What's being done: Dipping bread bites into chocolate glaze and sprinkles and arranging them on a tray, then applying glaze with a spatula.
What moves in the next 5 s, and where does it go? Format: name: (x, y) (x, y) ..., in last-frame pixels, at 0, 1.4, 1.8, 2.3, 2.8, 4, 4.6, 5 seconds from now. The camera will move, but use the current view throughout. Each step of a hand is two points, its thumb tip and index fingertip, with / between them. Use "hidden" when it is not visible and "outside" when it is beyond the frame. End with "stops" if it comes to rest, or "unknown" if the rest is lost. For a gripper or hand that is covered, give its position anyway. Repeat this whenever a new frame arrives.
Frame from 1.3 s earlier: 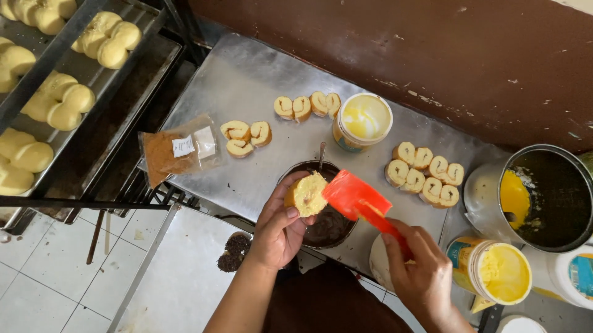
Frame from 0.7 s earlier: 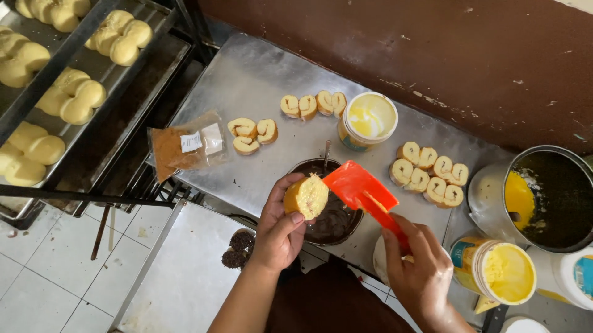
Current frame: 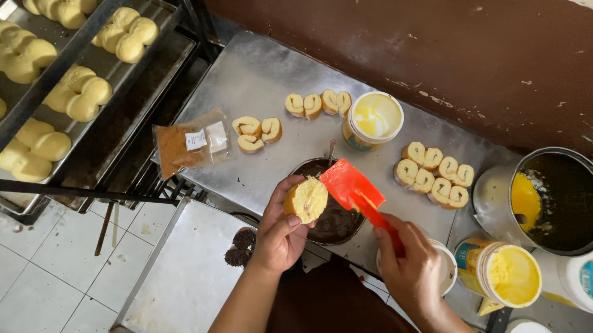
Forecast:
red plastic spatula: (359, 194) (391, 169) (374, 117) (389, 123) (399, 129) (399, 123) (402, 125) (390, 116)
rolled bread slice: (307, 200) (281, 178) (287, 181) (280, 179) (287, 183) (220, 84) (223, 90) (224, 90)
left hand: (297, 220)/(301, 181) (283, 189)/(275, 161) (291, 192)/(281, 163) (276, 194)/(270, 162) (277, 202)/(279, 165) (232, 86)/(218, 71) (227, 91)/(217, 75) (259, 150)/(236, 132)
right hand: (380, 230)/(380, 216) (416, 203)/(419, 189) (396, 126)/(393, 125) (414, 146)/(414, 138) (419, 160)/(425, 150) (419, 154)/(426, 147) (422, 154)/(428, 147) (417, 140)/(419, 132)

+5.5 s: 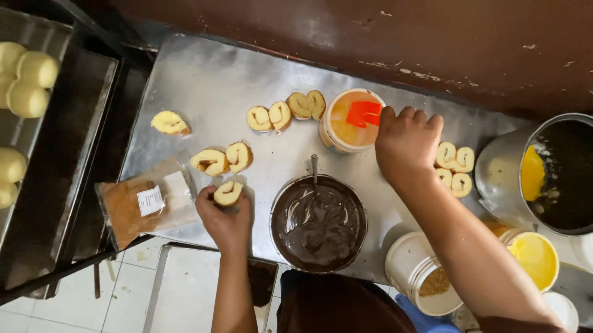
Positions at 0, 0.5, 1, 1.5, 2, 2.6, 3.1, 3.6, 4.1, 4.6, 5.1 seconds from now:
red plastic spatula: (367, 115) (353, 126) (358, 118) (367, 121) (351, 120) (373, 149) (360, 311) (337, 318) (362, 288) (361, 280) (359, 284)
rolled bread slice: (228, 193) (231, 197) (233, 214) (232, 227) (235, 252) (259, 277) (288, 318) (292, 316) (293, 322) (294, 325) (289, 318)
left hand: (244, 194)/(213, 187) (219, 203)/(231, 189) (229, 230)/(225, 202) (226, 247)/(220, 214) (231, 273)/(223, 240) (252, 312)/(247, 264) outside/(275, 294) outside/(282, 298) outside/(273, 297) outside/(280, 303) outside/(273, 299)
right hand: (392, 131)/(392, 127) (383, 129)/(382, 124) (395, 129)/(392, 119) (406, 137)/(403, 127) (379, 126)/(379, 118) (413, 176)/(414, 162) (403, 296)/(397, 303) (380, 304)/(375, 309) (403, 315)/(406, 302) (401, 315)/(400, 299) (404, 312)/(396, 296)

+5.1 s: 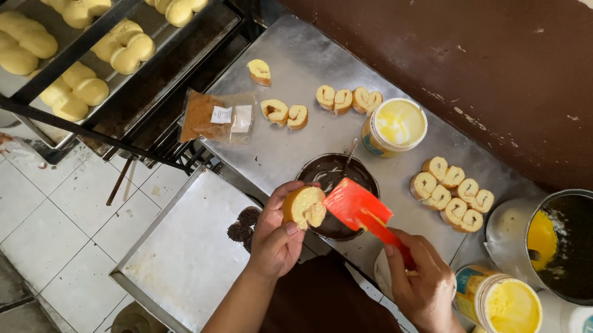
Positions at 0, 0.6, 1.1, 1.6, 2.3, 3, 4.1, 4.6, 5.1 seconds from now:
red plastic spatula: (365, 214) (353, 219) (350, 217) (421, 120) (399, 126) (405, 146) (359, 209) (342, 206) (350, 183)
rolled bread slice: (305, 207) (298, 209) (294, 208) (308, 186) (358, 145) (331, 146) (308, 203) (315, 220) (309, 207)
left hand: (297, 226)/(301, 186) (297, 231)/(295, 190) (293, 232)/(286, 191) (314, 202)/(301, 171) (359, 144)/(369, 123) (332, 150)/(331, 128) (295, 211)/(314, 185) (304, 222)/(317, 196) (294, 214)/(310, 190)
right hand: (393, 246)/(391, 232) (385, 253)/(384, 238) (382, 250)/(377, 237) (443, 142)/(447, 134) (419, 138)/(418, 141) (432, 172)/(440, 163) (387, 232)/(390, 216) (369, 229)/(370, 217) (371, 210)/(371, 201)

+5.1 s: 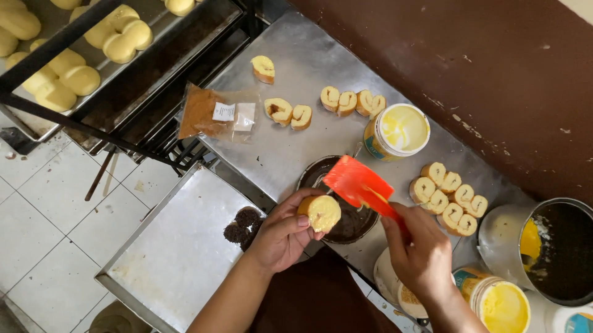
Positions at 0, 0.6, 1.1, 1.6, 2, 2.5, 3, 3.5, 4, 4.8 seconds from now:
red plastic spatula: (365, 191) (339, 201) (364, 178) (371, 174) (362, 170) (445, 137) (412, 132) (400, 130) (403, 123) (403, 124)
rolled bread slice: (320, 213) (297, 198) (262, 135) (240, 72) (250, 75) stops
rolled bread slice: (278, 111) (278, 111) (278, 111) (278, 111) (278, 111) (278, 111) (290, 111) (266, 168) (272, 172) (293, 176)
left hand: (309, 221)/(323, 195) (309, 213)/(301, 183) (268, 150)/(244, 121) (245, 82)/(238, 56) (258, 88)/(246, 57) (277, 121)/(283, 89) (292, 125)/(295, 98) (275, 178)/(261, 156) (272, 176)/(274, 162) (273, 163)/(295, 166)
right hand: (388, 219)/(386, 209) (364, 233)/(365, 217) (379, 211)/(380, 202) (384, 204)/(385, 197) (374, 198)/(375, 191) (457, 177)/(466, 166) (428, 147)/(429, 146) (412, 147)/(416, 144) (423, 147)/(422, 146) (424, 137)/(423, 138)

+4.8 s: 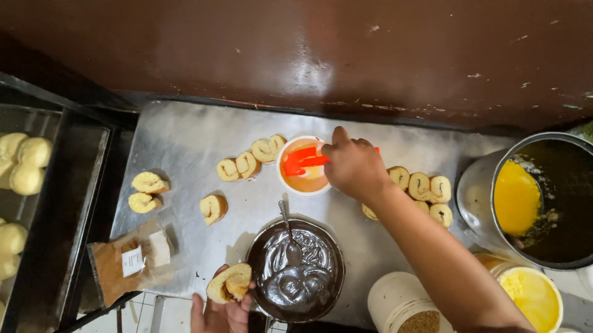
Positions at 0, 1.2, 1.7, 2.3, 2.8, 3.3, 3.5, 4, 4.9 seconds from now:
red plastic spatula: (307, 160) (272, 322) outside outside outside outside outside (291, 301) (307, 164)
rolled bread slice: (230, 283) (236, 327) outside outside outside outside outside outside (263, 230)
left hand: (195, 293)/(227, 269) outside/(220, 319) outside outside outside outside outside outside (247, 230)/(265, 201)
right hand: (335, 162)/(337, 160) outside outside outside outside outside outside (330, 329)/(330, 315) (334, 163)/(330, 167)

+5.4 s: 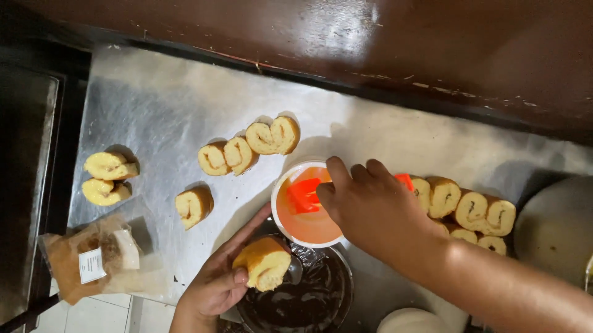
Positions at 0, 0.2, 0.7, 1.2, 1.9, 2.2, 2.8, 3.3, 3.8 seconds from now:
red plastic spatula: (309, 195) (315, 188) (311, 193) (328, 211) outside outside outside outside outside
rolled bread slice: (263, 264) (266, 261) (266, 267) (217, 327) outside outside outside outside outside
left hand: (247, 274)/(268, 211) (252, 273)/(268, 213) (254, 280)/(265, 218) outside/(210, 296) outside outside outside outside outside
right hand: (363, 190)/(353, 205) (370, 192)/(359, 201) (348, 193)/(358, 182) (379, 230)/(384, 212) outside outside outside outside outside

